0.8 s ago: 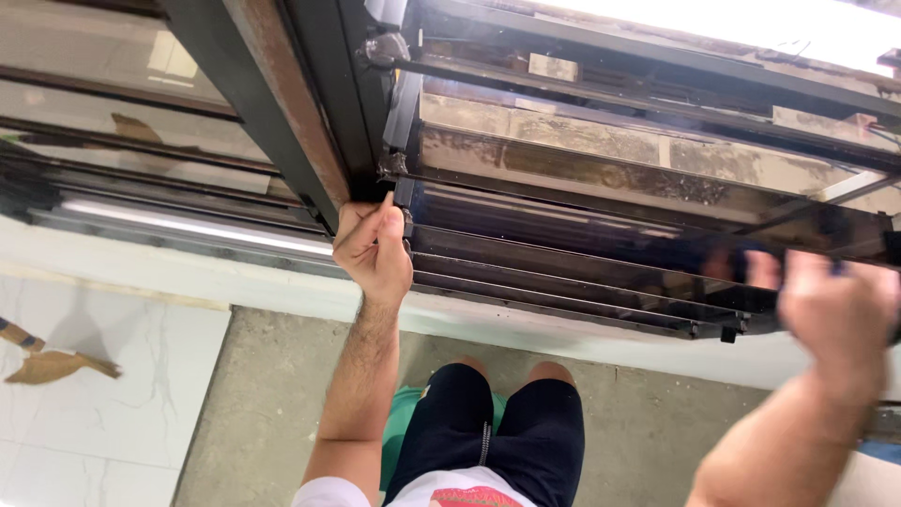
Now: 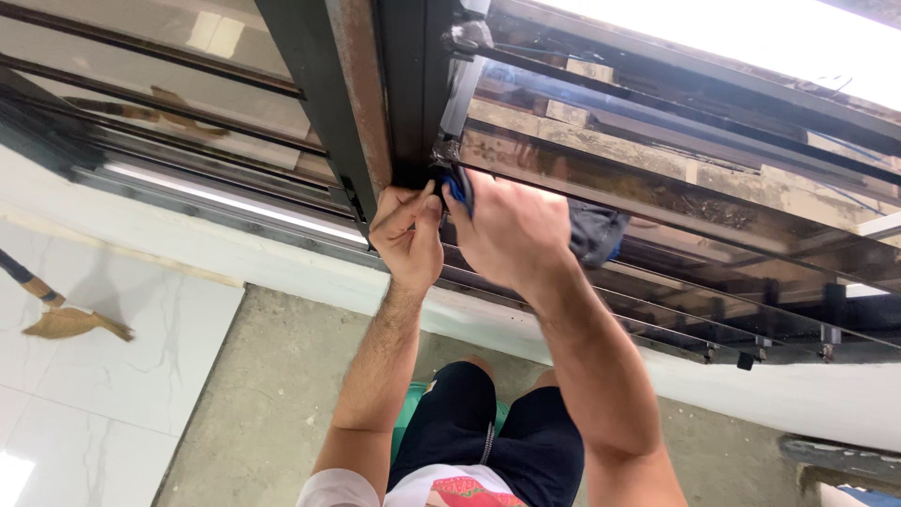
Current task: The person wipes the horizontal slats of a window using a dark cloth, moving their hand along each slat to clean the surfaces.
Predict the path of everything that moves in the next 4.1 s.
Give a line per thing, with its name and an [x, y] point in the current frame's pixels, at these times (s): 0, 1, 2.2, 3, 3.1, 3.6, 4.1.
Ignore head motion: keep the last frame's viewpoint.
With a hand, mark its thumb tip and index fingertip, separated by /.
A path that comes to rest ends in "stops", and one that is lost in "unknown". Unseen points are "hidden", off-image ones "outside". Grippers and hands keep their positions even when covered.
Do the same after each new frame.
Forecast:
dark grey and blue cloth: [542, 225] [540, 228] [835, 309] [533, 231] [532, 229] [709, 277] [538, 233]
right hand: [444, 191]/[461, 175] [452, 220]/[472, 170] [780, 285]/[792, 293] [448, 241]/[456, 183] [447, 245]/[453, 187] [620, 271]/[646, 248] [439, 202]/[455, 202]

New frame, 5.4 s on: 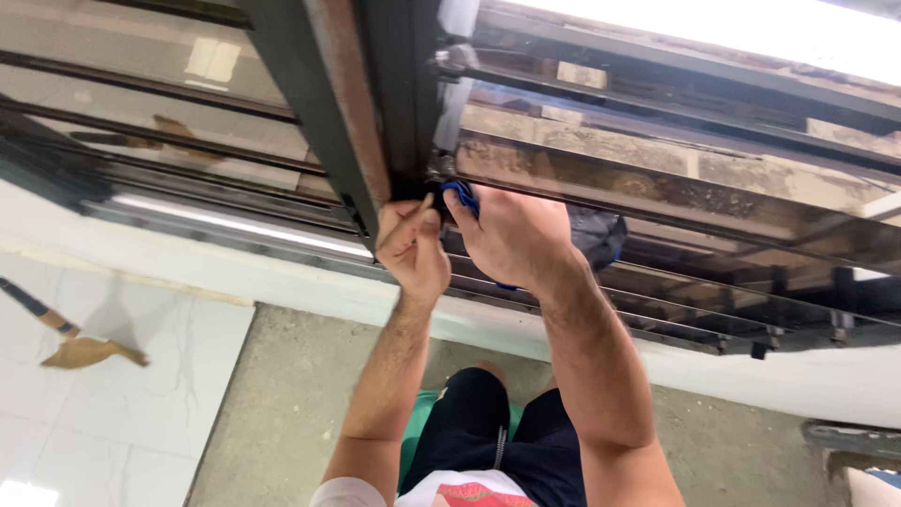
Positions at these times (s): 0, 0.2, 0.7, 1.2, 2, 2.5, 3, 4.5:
dark grey and blue cloth: [542, 230] [660, 260] [648, 248] [530, 229] [750, 279] [651, 250] outside [776, 274]
right hand: [453, 202]/[466, 206] [589, 238]/[610, 234] [521, 225]/[543, 202] [445, 245]/[446, 181] [701, 259]/[706, 268] [565, 238]/[567, 209] [788, 264]/[830, 254] [687, 238]/[722, 223]

